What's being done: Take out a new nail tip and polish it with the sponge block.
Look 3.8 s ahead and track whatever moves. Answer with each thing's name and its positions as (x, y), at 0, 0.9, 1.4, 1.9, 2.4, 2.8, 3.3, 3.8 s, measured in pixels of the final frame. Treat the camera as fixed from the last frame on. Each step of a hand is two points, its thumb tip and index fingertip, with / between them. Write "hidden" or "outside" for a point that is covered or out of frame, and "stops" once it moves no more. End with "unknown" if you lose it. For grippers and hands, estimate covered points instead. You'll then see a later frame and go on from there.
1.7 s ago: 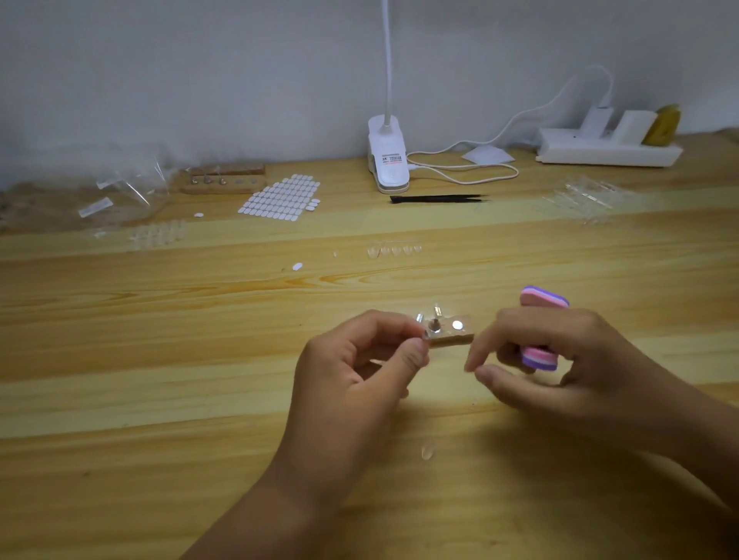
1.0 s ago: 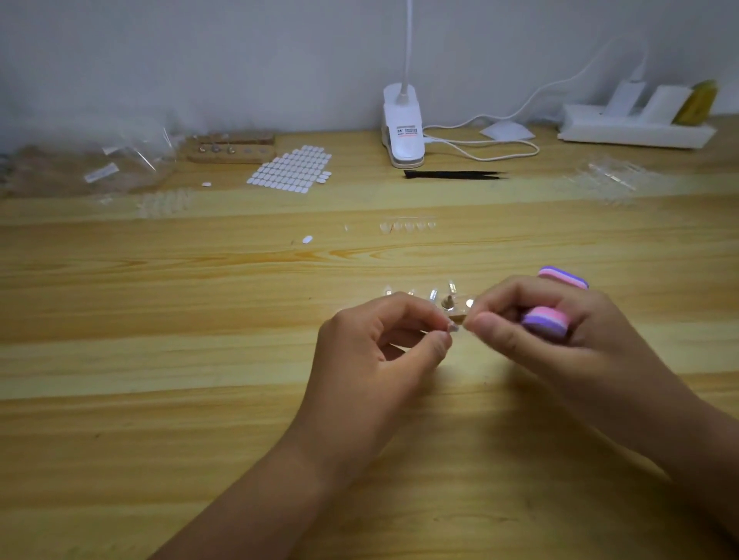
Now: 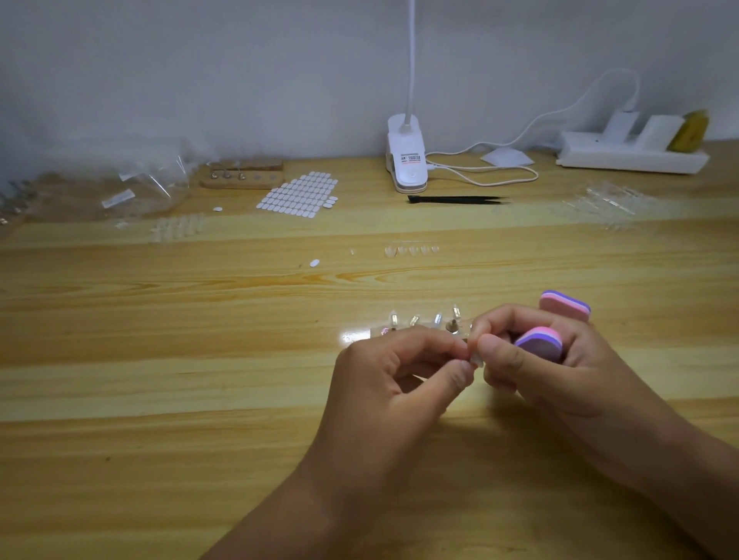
pink and purple sponge block: (539, 344) (560, 384) (561, 320) (540, 326) (529, 334) (563, 339) (541, 324) (490, 329)
clear nail tip: (472, 334) (471, 352) (500, 288) (478, 305) stops
small metal nail holder: (475, 358) (468, 357) (495, 302) (476, 314) stops
metal holder with nail tip: (454, 322) (454, 322) (454, 322) (454, 322) (466, 317) (474, 362) (478, 369) (475, 353)
left hand: (473, 366)/(482, 356) (470, 363)/(472, 354) (428, 335)/(428, 302) (396, 337)/(400, 317) (406, 340)/(403, 292) (475, 367)/(472, 325) (495, 389)/(482, 341) (494, 368)/(485, 323)
right hand: (488, 347)/(473, 355) (468, 361)/(472, 340) (509, 289)/(516, 295) (486, 310)/(485, 285) (461, 325)/(458, 305) (493, 362)/(466, 348) (505, 346)/(523, 361) (498, 342)/(494, 309)

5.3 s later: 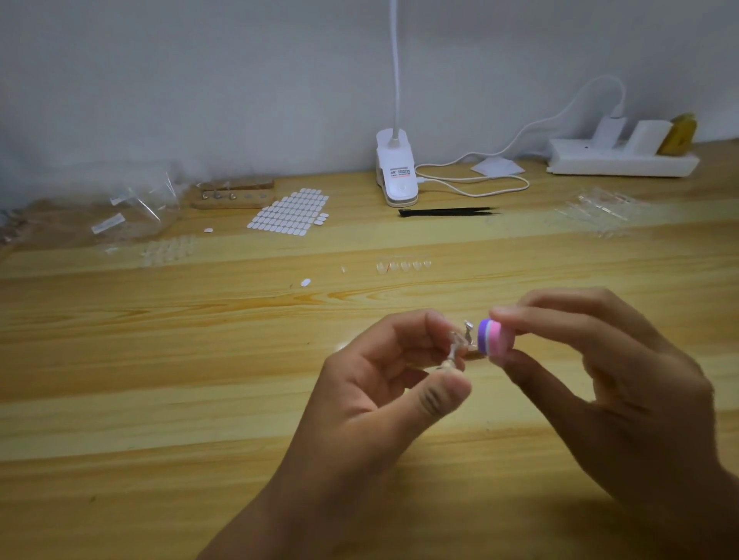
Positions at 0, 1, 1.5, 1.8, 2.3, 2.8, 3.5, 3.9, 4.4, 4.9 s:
pink and purple sponge block: (495, 338) (474, 361) (470, 364) (470, 362) (466, 371) (486, 346) (482, 388) (476, 383) (468, 390) (502, 335)
metal holder with nail tip: (451, 353) (448, 358) (452, 369) stops
left hand: (472, 383)/(470, 339) (447, 367)/(466, 375) (453, 374)/(470, 400) (449, 370)/(469, 396) (462, 366)/(474, 391) (441, 367)/(458, 409) (452, 370)/(467, 413) (464, 369)/(485, 412) (451, 367)/(468, 410) (449, 370)/(466, 416)
right hand: (504, 349)/(506, 303) (485, 358)/(478, 345) (495, 362)/(485, 344) (496, 363)/(484, 344) (494, 365)/(467, 351) (504, 348)/(487, 329) (494, 380)/(486, 354) (501, 376)/(477, 343) (497, 377)/(471, 353) (512, 341)/(499, 323)

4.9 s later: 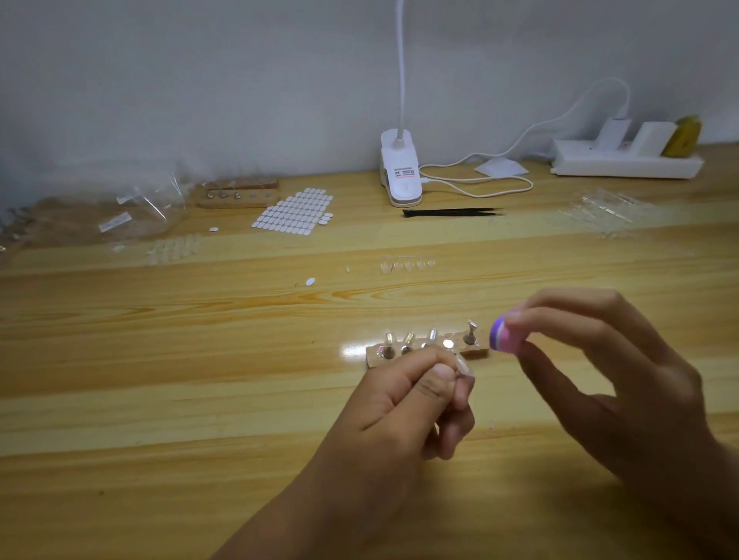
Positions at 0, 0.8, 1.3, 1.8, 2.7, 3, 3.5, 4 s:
pink and purple sponge block: (506, 334) (464, 371) (452, 387) (472, 348) (491, 358) (493, 362) (495, 342) (496, 346)
left hand: (454, 369)/(470, 414) (462, 376)/(479, 370) (463, 378)/(476, 368) (462, 384)/(470, 372) (461, 376)/(466, 373) (461, 376)/(475, 366) (466, 374)/(477, 365) (467, 375)/(486, 380)
right hand: (516, 340)/(504, 322) (504, 360)/(468, 337) (493, 370)/(457, 345) (503, 350)/(473, 323) (501, 364)/(490, 340) (504, 365)/(495, 342) (505, 352)/(497, 329) (511, 353)/(496, 340)

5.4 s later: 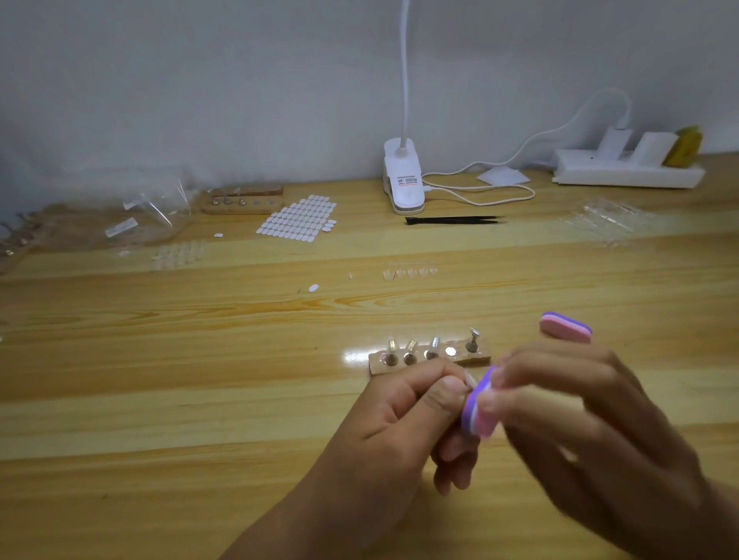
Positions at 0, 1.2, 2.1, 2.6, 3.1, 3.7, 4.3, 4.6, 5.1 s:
pink and purple sponge block: (482, 403) (509, 366) (476, 336) (520, 365) (531, 379) (460, 381) (452, 395) (465, 389) (471, 377)
metal holder with nail tip: (469, 380) (458, 370) (452, 343) stops
metal holder with nail tip: (432, 350) (432, 350) (431, 353) (446, 390) (460, 402) (450, 399) (456, 400) (458, 400) (464, 401)
left hand: (462, 380)/(485, 429) (453, 368)/(473, 407) (392, 356)/(398, 340) (457, 393)/(456, 351) (480, 415)/(459, 360) (468, 412)/(460, 361) (485, 421)/(467, 363) (490, 409)/(480, 350) (488, 406)/(478, 354)
right hand: (510, 390)/(482, 375) (462, 385)/(453, 368) (432, 362)/(438, 344) (459, 387)/(444, 373) (479, 380)/(448, 381) (484, 378)/(455, 347) (482, 384)/(461, 353) (487, 382)/(474, 350) (488, 378)/(478, 344)

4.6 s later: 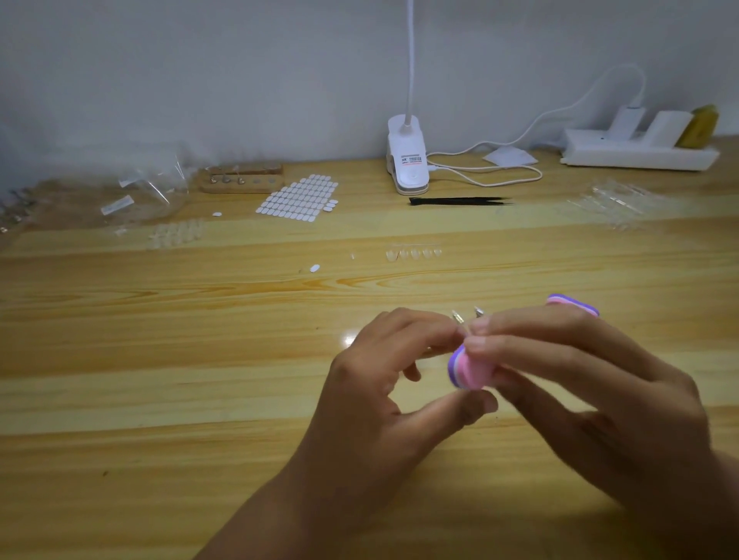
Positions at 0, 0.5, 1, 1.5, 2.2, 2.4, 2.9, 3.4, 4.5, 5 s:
pink and purple sponge block: (471, 367) (477, 355) (465, 357) (473, 347) (492, 319) (486, 337) (494, 344) (496, 310) (482, 346) (478, 344)
metal holder with nail tip: (465, 378) (470, 378) (465, 380) (464, 371) (465, 343) (469, 359) (480, 368) (465, 338) (462, 343) (462, 344)
left hand: (497, 387)/(488, 327) (495, 383)/(485, 332) (490, 393)/(485, 346) (493, 382)/(491, 332) (494, 375)/(482, 332) (499, 378)/(486, 338) (506, 382)/(500, 338) (480, 365)/(477, 323) (473, 358)/(473, 353) (476, 355)/(474, 359)
right hand: (494, 360)/(481, 327) (495, 356)/(486, 321) (494, 346)/(468, 325) (488, 348)/(482, 313) (495, 332)/(501, 307) (496, 345)/(494, 321) (498, 351)/(506, 312) (502, 323)/(504, 296) (499, 345)/(483, 330) (492, 345)/(488, 319)

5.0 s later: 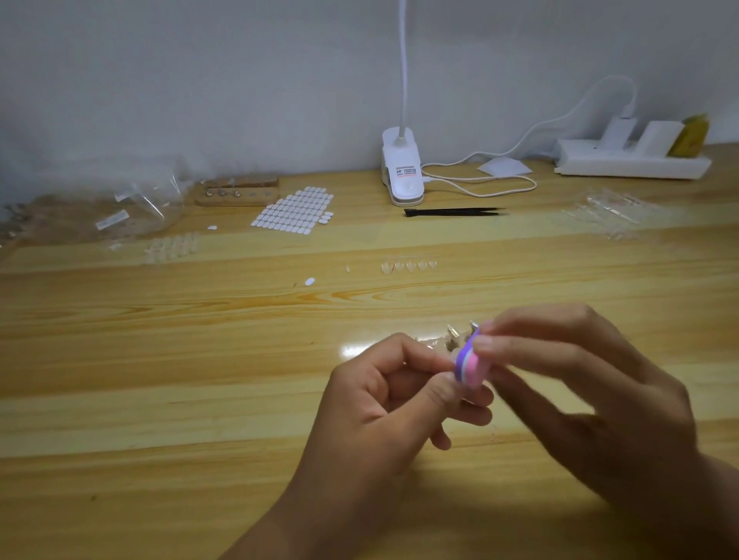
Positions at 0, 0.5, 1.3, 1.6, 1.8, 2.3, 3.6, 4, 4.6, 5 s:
pink and purple sponge block: (472, 361) (475, 354) (484, 347) (473, 362) (481, 355) (476, 367) (472, 348) (462, 367) (464, 354) (442, 389)
left hand: (470, 373)/(468, 377) (465, 375)/(465, 380) (447, 368)/(478, 391) (448, 365)/(472, 384) (449, 365)/(473, 389) (451, 366)/(481, 395) (449, 365)/(469, 374) (463, 365)/(484, 364) (449, 369)/(465, 364) (451, 371)/(465, 369)
right hand: (487, 361)/(482, 336) (492, 360)/(482, 339) (505, 347)/(490, 327) (493, 360)/(479, 337) (498, 358)/(481, 335) (492, 369)/(476, 350) (509, 342)/(478, 316) (500, 357)/(464, 335) (496, 353)/(463, 333) (479, 371)/(446, 355)

